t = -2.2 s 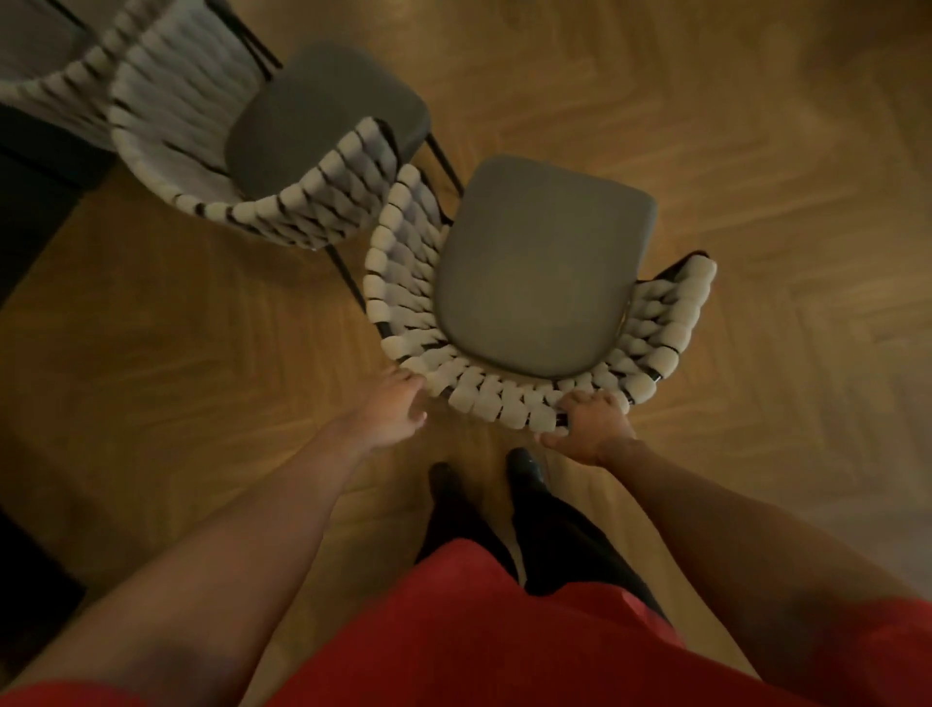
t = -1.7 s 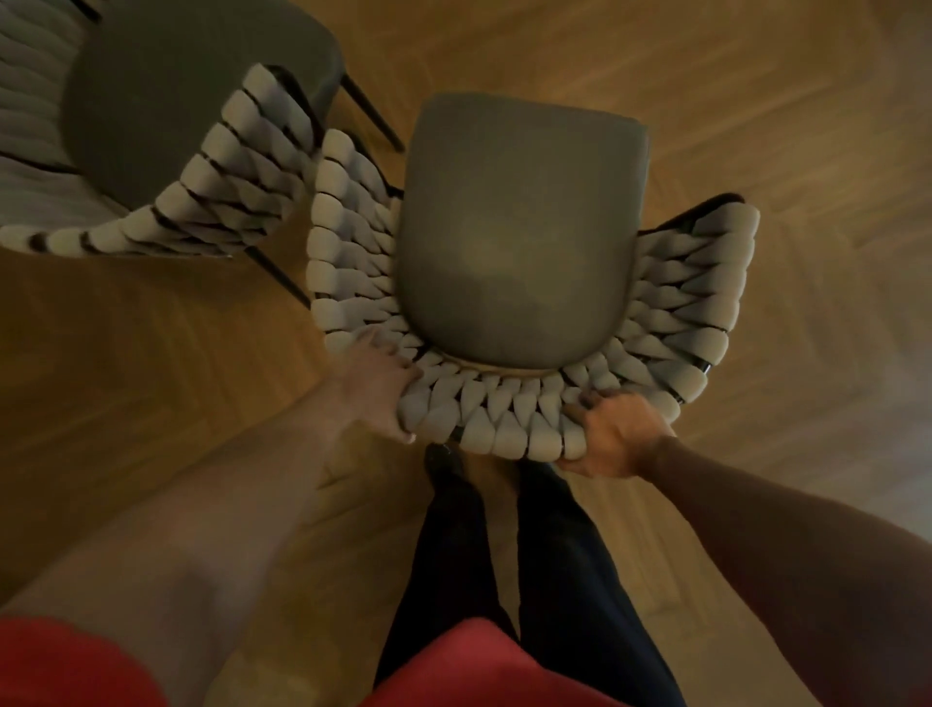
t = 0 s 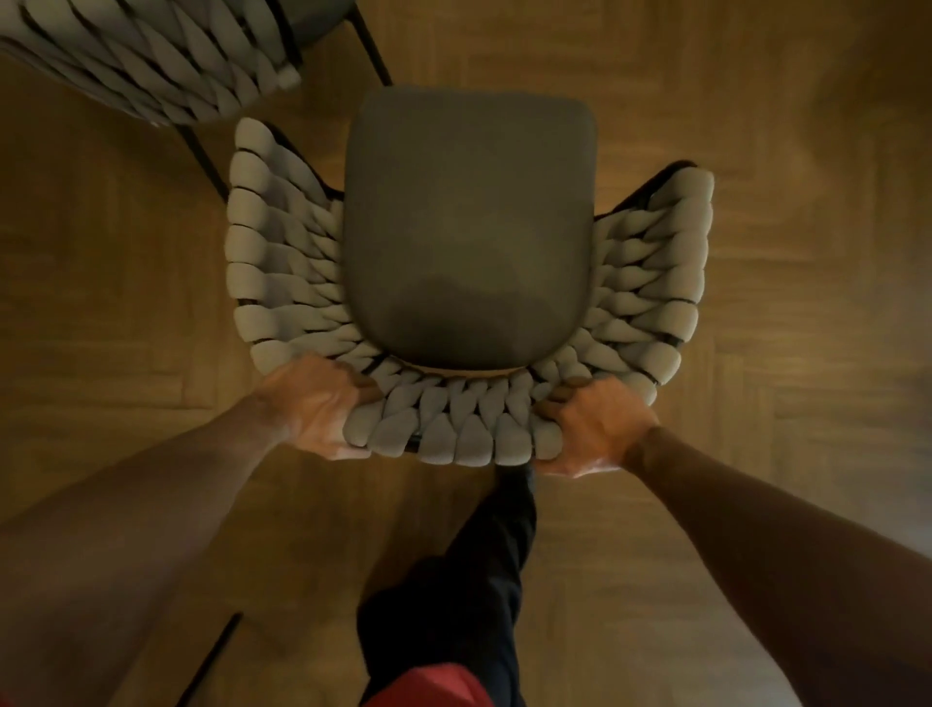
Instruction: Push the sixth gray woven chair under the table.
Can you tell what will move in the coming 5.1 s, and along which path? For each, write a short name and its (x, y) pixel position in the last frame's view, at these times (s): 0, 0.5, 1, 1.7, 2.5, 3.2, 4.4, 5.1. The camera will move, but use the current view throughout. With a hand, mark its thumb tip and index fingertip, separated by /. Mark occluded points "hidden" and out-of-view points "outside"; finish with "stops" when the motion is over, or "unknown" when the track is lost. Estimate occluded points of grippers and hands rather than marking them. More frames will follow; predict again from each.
gray woven chair: (469, 270) (486, 266) (531, 332) (444, 331) (384, 265) (321, 289) outside outside
left hand: (382, 443)/(390, 392) (392, 472)/(388, 419) (567, 521)/(526, 474) (574, 454)/(518, 444) (575, 298)/(512, 339) (501, 266)/(467, 326) outside/(21, 560) outside
right hand: (523, 464)/(538, 415) (560, 466)/(566, 416) (679, 447)/(643, 397) (622, 336)/(589, 301) (551, 184)/(503, 192) (445, 174)/(401, 199) outside outside

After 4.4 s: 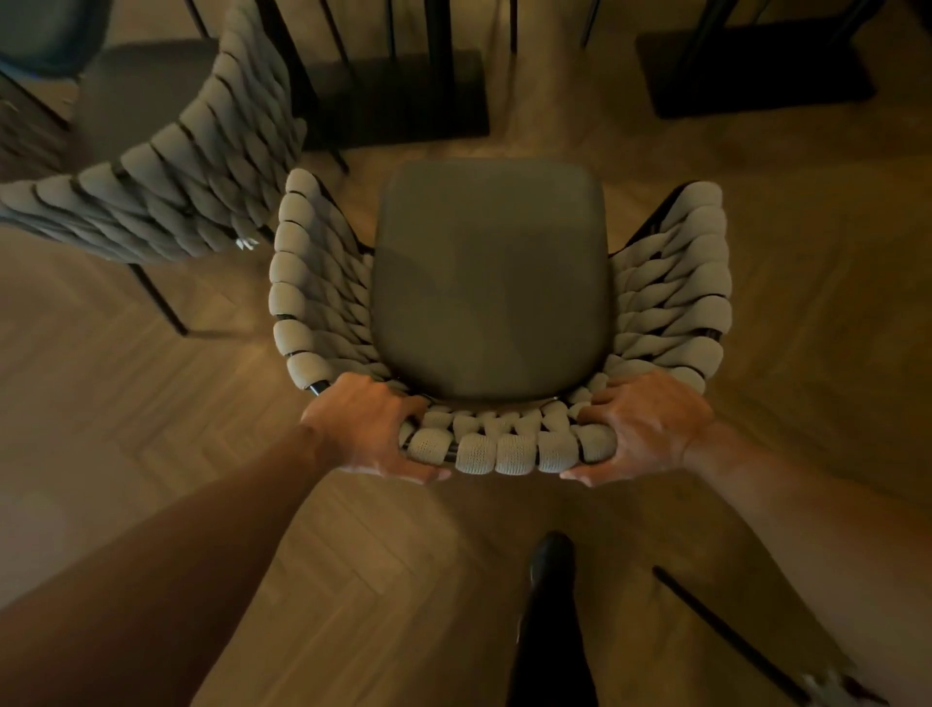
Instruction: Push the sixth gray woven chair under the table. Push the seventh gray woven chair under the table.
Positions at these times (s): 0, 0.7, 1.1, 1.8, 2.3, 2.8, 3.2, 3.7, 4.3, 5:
gray woven chair: (495, 309) (485, 60) outside outside outside hidden hidden hidden hidden hidden
left hand: (451, 473)/(419, 425) (467, 223)/(433, 217) (462, 141)/(427, 145) (486, 106)/(450, 110) (759, 133)/(724, 140) outside outside outside outside outside
right hand: (566, 473)/(576, 429) (563, 210)/(574, 209) (552, 130)/(559, 136) (593, 102)/(604, 87) (882, 345)/(866, 367) outside outside outside outside outside

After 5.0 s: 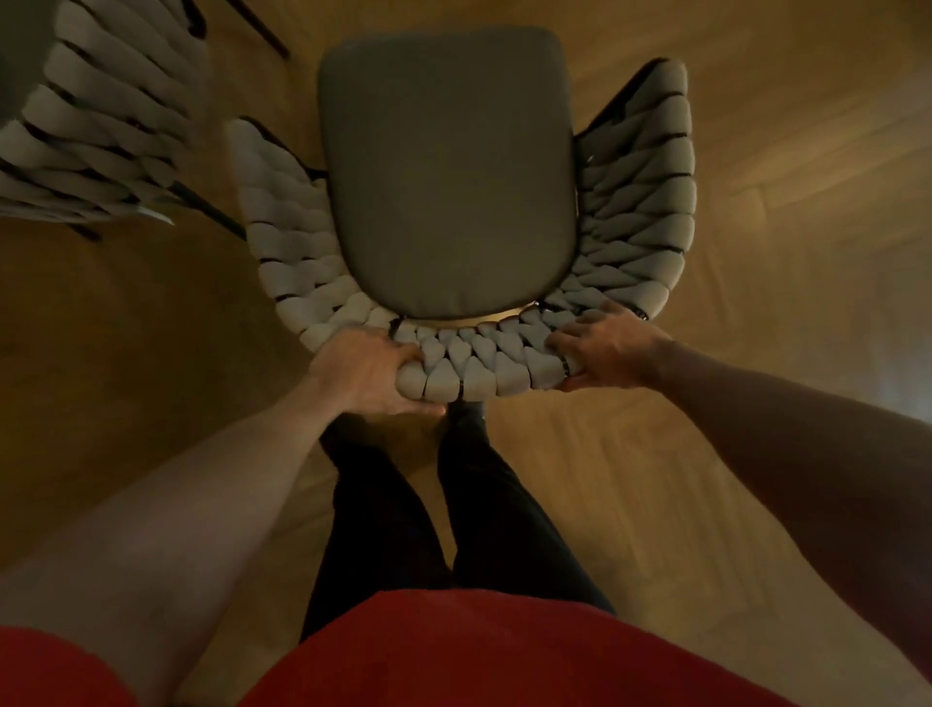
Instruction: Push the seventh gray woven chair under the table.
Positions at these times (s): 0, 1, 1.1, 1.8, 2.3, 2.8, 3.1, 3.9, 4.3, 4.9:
gray woven chair: (457, 216) (446, 247) (439, 272) (452, 326) (425, 317) (399, 298) (427, 318) (397, 386) (345, 452) (270, 532)
left hand: (447, 410)/(424, 357) (530, 446)/(469, 389) (553, 461)/(485, 412) (643, 450)/(583, 446) (631, 411)/(562, 414) (617, 364)/(558, 394) (665, 312)/(599, 350) (561, 270)/(544, 328) (449, 354)/(463, 393) (317, 472)/(347, 493)
right hand: (546, 389)/(546, 346) (608, 401)/(589, 346) (625, 402)/(604, 351) (692, 370)/(651, 331) (650, 321)/(607, 289) (620, 277)/(573, 249) (638, 223)/(568, 225) (485, 214)/(438, 238) (362, 307)/(330, 334) (226, 432)/(206, 436)

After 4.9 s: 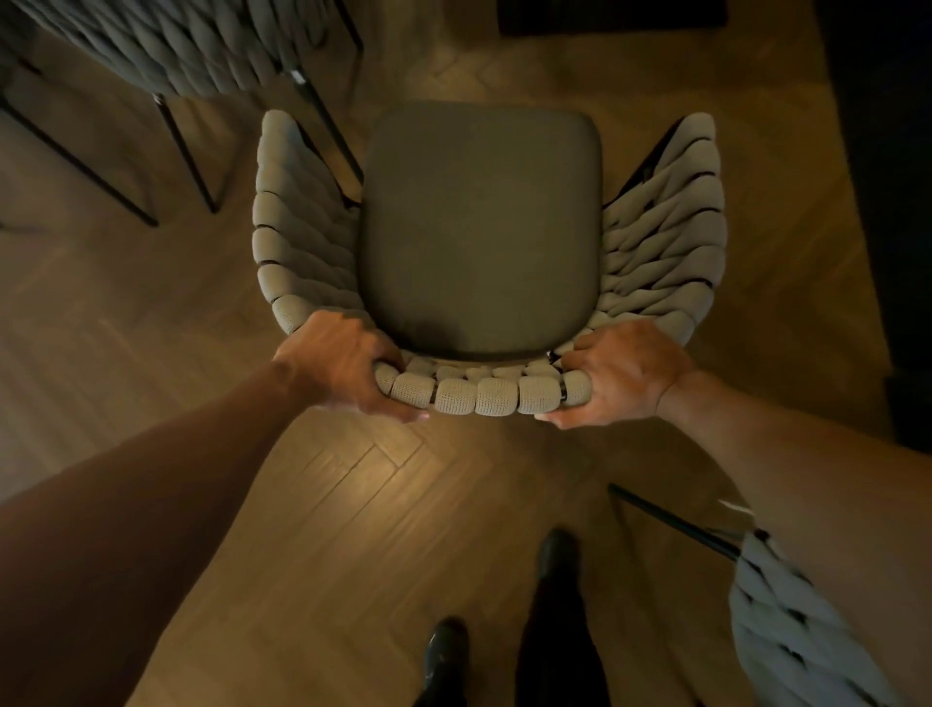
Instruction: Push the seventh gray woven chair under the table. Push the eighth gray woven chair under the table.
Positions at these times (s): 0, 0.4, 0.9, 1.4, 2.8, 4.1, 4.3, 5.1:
gray woven chair: (485, 259) (519, 105) outside outside outside hidden hidden hidden
gray woven chair: (801, 634) (801, 634) (801, 634) (801, 634) (801, 634) (801, 634) (801, 634) outside
left hand: (430, 410)/(401, 373) (485, 240)/(444, 230) (494, 92)/(452, 110) outside outside outside outside outside
right hand: (545, 414)/(571, 376) (589, 231)/(596, 221) (588, 86)/(600, 91) outside outside (896, 316)/(861, 327) outside/(917, 394) outside

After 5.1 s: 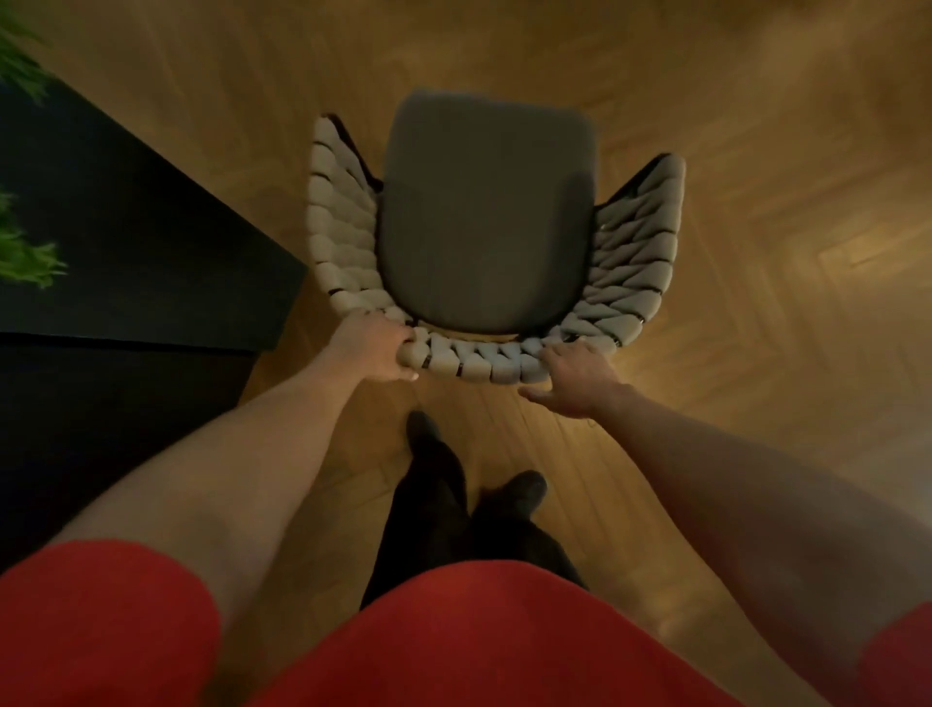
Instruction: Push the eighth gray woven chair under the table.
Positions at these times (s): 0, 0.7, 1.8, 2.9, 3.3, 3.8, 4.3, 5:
gray woven chair: (488, 241) (495, 219) (574, 332) (606, 385) (621, 373) (545, 379) (493, 373) (436, 406)
left hand: (422, 377)/(415, 338) (407, 358)/(427, 323) (601, 471)/(581, 436) (677, 446)/(648, 438) (711, 367)/(684, 391) (644, 341)/(614, 384) (611, 332)/(581, 374) (534, 319)/(526, 368)
right hand: (518, 389)/(536, 355) (519, 385)/(528, 349) (686, 414)/(662, 370) (724, 367)/(667, 341) (717, 294)/(648, 292) (608, 288)/(557, 280) (570, 283)/(524, 282) (480, 286)/(442, 302)

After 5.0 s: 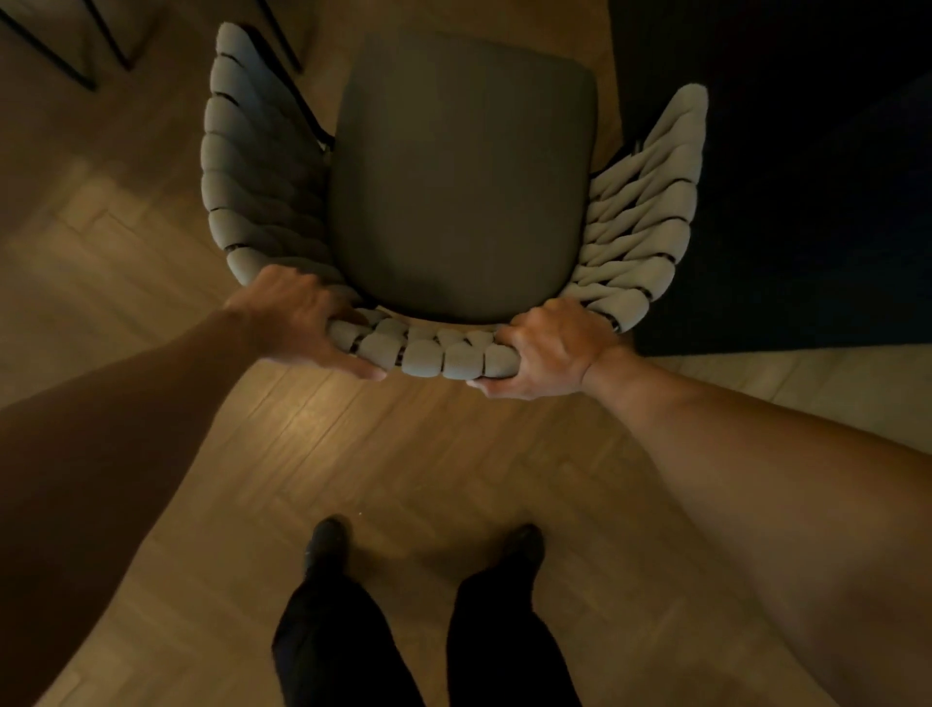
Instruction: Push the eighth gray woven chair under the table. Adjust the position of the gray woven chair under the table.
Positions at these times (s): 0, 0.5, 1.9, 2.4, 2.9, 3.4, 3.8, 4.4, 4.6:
gray woven chair: (457, 204) (466, 54) outside outside outside outside outside outside outside
left hand: (388, 370)/(368, 321) (432, 200)/(395, 187) outside outside outside outside outside outside outside
right hand: (473, 380)/(505, 348) (516, 205)/(545, 186) outside outside outside outside outside outside outside

